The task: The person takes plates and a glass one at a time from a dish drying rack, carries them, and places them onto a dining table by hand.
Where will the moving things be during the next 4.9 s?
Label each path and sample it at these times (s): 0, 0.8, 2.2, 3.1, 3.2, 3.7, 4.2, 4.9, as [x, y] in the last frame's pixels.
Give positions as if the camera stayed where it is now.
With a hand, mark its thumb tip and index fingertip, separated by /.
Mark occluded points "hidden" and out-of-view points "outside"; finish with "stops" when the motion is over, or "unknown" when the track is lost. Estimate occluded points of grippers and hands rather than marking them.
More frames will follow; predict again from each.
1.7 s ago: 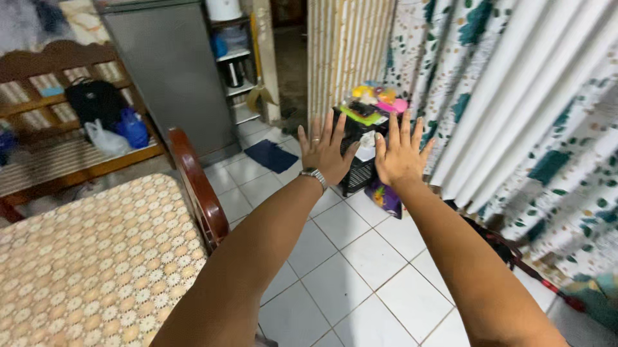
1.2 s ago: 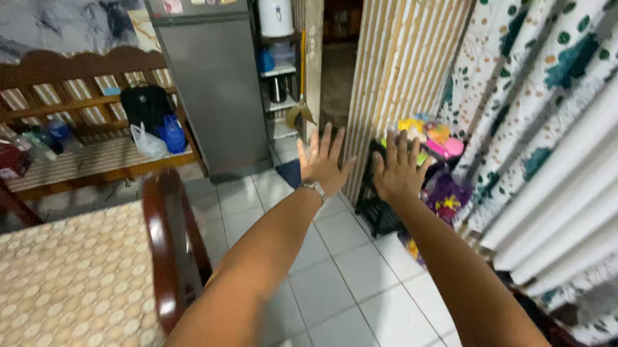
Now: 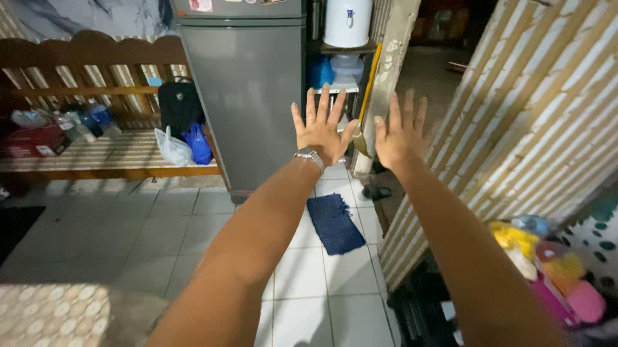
left hand: [354, 124]/[340, 91] [372, 60]/[368, 42] [473, 24]/[477, 10] [504, 17]/[507, 5] [507, 15]/[510, 3] [516, 13]/[519, 2] [549, 12]/[552, 2] [579, 5]/outside
right hand: [377, 122]/[394, 95] [386, 60]/[403, 41] [485, 25]/[499, 17] [511, 15]/[523, 8] [512, 14]/[525, 8] [522, 13]/[534, 8] [557, 15]/[570, 8] [586, 9]/[598, 3]

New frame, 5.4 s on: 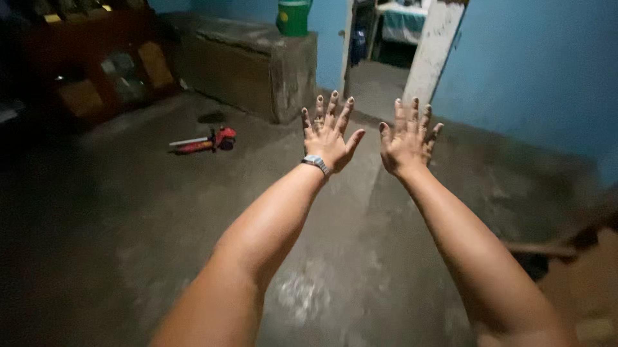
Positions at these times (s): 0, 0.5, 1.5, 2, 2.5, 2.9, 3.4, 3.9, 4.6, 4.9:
left hand: [363, 133]/[350, 100] [367, 84]/[358, 62] [389, 30]/[381, 15] [374, 20]/[366, 8] [378, 6]/outside [382, 2]/outside outside outside outside outside
right hand: [385, 127]/[401, 99] [382, 84]/[392, 66] [400, 27]/[407, 16] [383, 19]/[387, 10] [385, 7]/outside [388, 1]/outside outside outside outside outside

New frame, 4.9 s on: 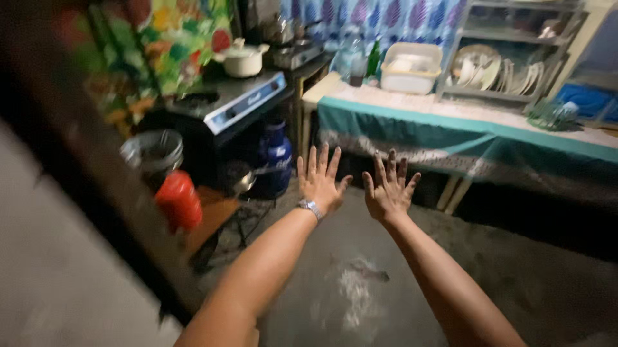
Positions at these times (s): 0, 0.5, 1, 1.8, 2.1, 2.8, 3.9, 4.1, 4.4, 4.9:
left hand: [349, 178]/[337, 148] [386, 127]/[378, 103] [427, 92]/[420, 72] [448, 68]/[444, 55] [456, 64]/[453, 52] [465, 50]/[463, 40] [473, 61]/[469, 64] [474, 62]/[469, 64] [474, 62]/[470, 64] [481, 61]/[478, 58]
right hand: [366, 173]/[379, 151] [404, 130]/[417, 113] [443, 95]/[455, 80] [456, 71]/[466, 62] [463, 64]/[472, 55] [471, 53]/[479, 46] [492, 66]/[499, 61] [494, 65]/[500, 62] [492, 67]/[494, 67] [499, 56]/[501, 56]

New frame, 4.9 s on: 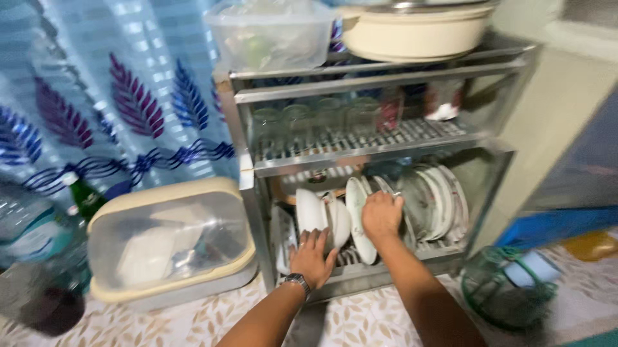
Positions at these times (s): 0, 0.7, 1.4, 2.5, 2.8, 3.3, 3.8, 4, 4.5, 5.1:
white plate with floral sprig pattern: [360, 220] [414, 264] outside hidden hidden hidden hidden hidden hidden hidden
left hand: [335, 249]/[325, 228] [371, 263]/[356, 231] outside unknown
right hand: [371, 202]/[374, 198] [471, 268]/[473, 274] unknown

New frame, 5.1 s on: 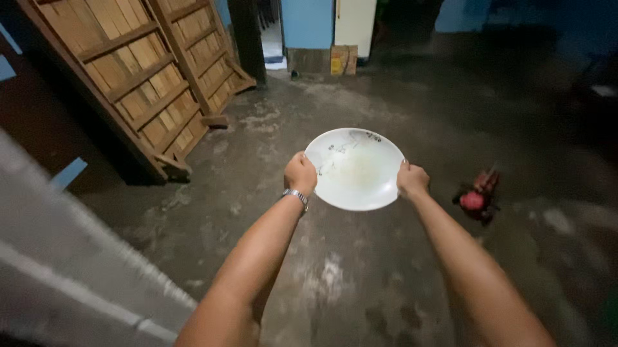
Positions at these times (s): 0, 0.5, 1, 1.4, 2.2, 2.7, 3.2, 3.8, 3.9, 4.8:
white plate with floral sprig pattern: [354, 169] [350, 114] [329, 86] [331, 67] [317, 38] [315, 28] [313, 17] [303, 11] [302, 9] [290, 3]
left hand: [304, 158]/[307, 157] [308, 105]/[310, 105] [297, 78]/[298, 78] [304, 61]/[304, 61] [296, 33]/[296, 34] [298, 22]/[298, 23] [298, 12]/[298, 14] [290, 3]/[289, 6] [289, 2]/[289, 4] outside
right hand: [406, 162]/[406, 174] [390, 103]/[389, 117] [359, 77]/[360, 87] [357, 61]/[358, 71] [335, 32]/[337, 40] [332, 23]/[333, 31] [328, 11]/[330, 18] [315, 8]/[317, 13] [313, 7]/[316, 11] [301, 5]/[303, 9]

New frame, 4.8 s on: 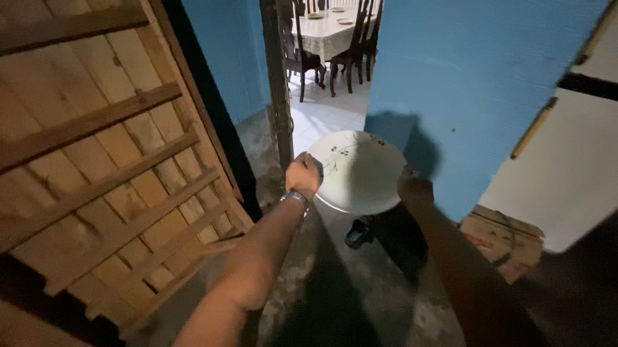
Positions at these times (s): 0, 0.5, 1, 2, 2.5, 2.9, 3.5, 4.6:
white plate with floral sprig pattern: [356, 172] [366, 121] [355, 85] [328, 57] [326, 45] [322, 40] [320, 32] [311, 16]
left hand: [309, 153]/[308, 151] [329, 102]/[328, 104] [326, 72]/[322, 73] [306, 48]/[303, 49] [303, 41]/[303, 43] [302, 33]/[302, 35] [303, 26]/[303, 27] [296, 10]/[296, 11]
right hand: [404, 171]/[408, 179] [404, 112]/[403, 127] [385, 80]/[384, 92] [352, 52]/[354, 61] [345, 37]/[346, 47] [341, 35]/[343, 43] [337, 28]/[338, 36] [324, 15]/[326, 21]

